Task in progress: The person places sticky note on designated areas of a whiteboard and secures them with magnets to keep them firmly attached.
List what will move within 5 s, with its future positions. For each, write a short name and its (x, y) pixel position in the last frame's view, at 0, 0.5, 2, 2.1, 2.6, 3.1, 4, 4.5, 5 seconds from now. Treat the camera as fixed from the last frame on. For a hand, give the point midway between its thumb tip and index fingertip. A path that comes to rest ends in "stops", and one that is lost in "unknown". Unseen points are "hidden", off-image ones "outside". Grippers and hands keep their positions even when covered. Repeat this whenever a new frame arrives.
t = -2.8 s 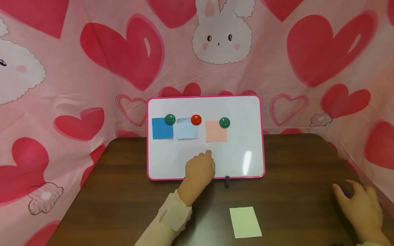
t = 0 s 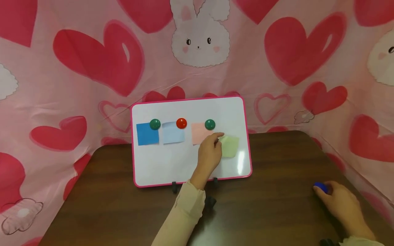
light green sticky note: (229, 146) (229, 134) (231, 132) (231, 132) (230, 130) (231, 128) (229, 130) stops
blue round magnet: (321, 187) (321, 187) (321, 187) (321, 187) (321, 187) (321, 187) (321, 187) (321, 187) (313, 184)
left hand: (222, 138) (224, 132) (226, 132) (226, 132) (225, 132) (229, 132) (226, 134) stops
right hand: (324, 187) (323, 187) (323, 187) (323, 187) (323, 188) (323, 187) (323, 187) (323, 187) (317, 183)

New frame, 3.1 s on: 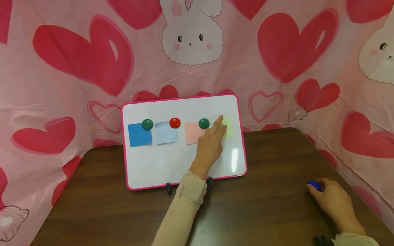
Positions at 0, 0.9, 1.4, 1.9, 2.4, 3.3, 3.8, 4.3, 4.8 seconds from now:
blue round magnet: (315, 185) (315, 185) (315, 185) (308, 182) (278, 163) (236, 124) (234, 118) (238, 115) (234, 118)
right hand: (317, 184) (317, 184) (317, 184) (311, 180) (279, 164) (236, 124) (234, 117) (238, 115) (235, 116)

